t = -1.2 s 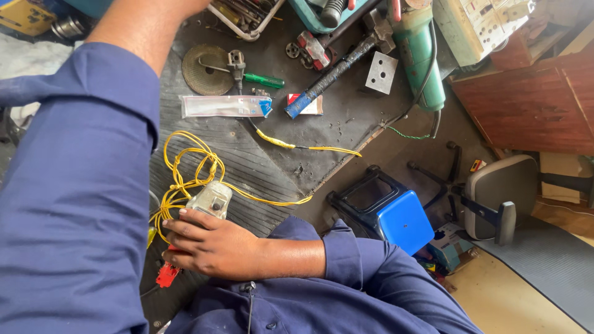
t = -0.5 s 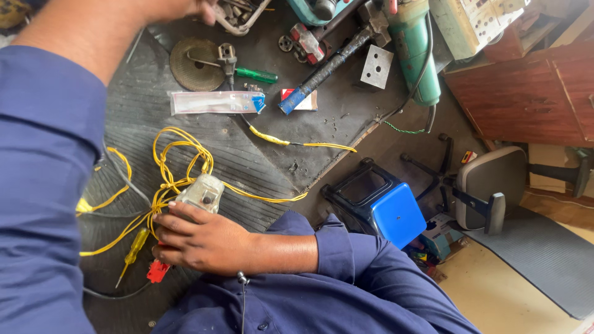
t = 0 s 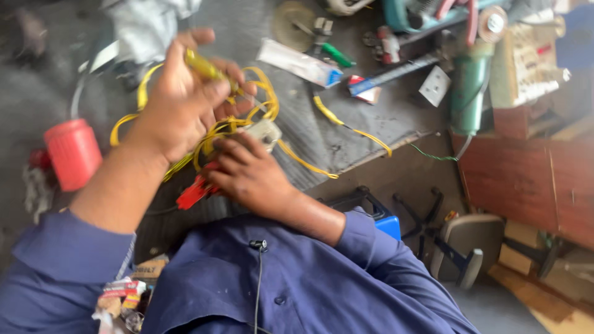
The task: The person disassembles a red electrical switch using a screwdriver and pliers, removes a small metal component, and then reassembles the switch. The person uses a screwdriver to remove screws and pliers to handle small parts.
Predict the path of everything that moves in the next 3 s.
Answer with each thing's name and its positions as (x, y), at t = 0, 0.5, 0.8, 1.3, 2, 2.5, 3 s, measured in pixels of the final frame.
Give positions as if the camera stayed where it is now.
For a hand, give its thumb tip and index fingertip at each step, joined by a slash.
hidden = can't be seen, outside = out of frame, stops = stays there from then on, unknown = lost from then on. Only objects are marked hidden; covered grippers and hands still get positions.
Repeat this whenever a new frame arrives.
yellow-handled screwdriver: (219, 76) (158, 173) (171, 183) (186, 191) (171, 179) (139, 186) (122, 217)
left hand: (226, 79)/(212, 34) (168, 169)/(142, 155) (182, 178)/(156, 164) (200, 187)/(174, 178) (179, 171)/(165, 159) (148, 185)/(131, 170) (133, 208)/(126, 203)
right hand: (222, 184)/(208, 172) (216, 197)/(205, 174) (220, 199)/(209, 177) (220, 199)/(211, 178) (218, 199)/(205, 182) (215, 197)/(204, 176) (234, 174)/(210, 161)

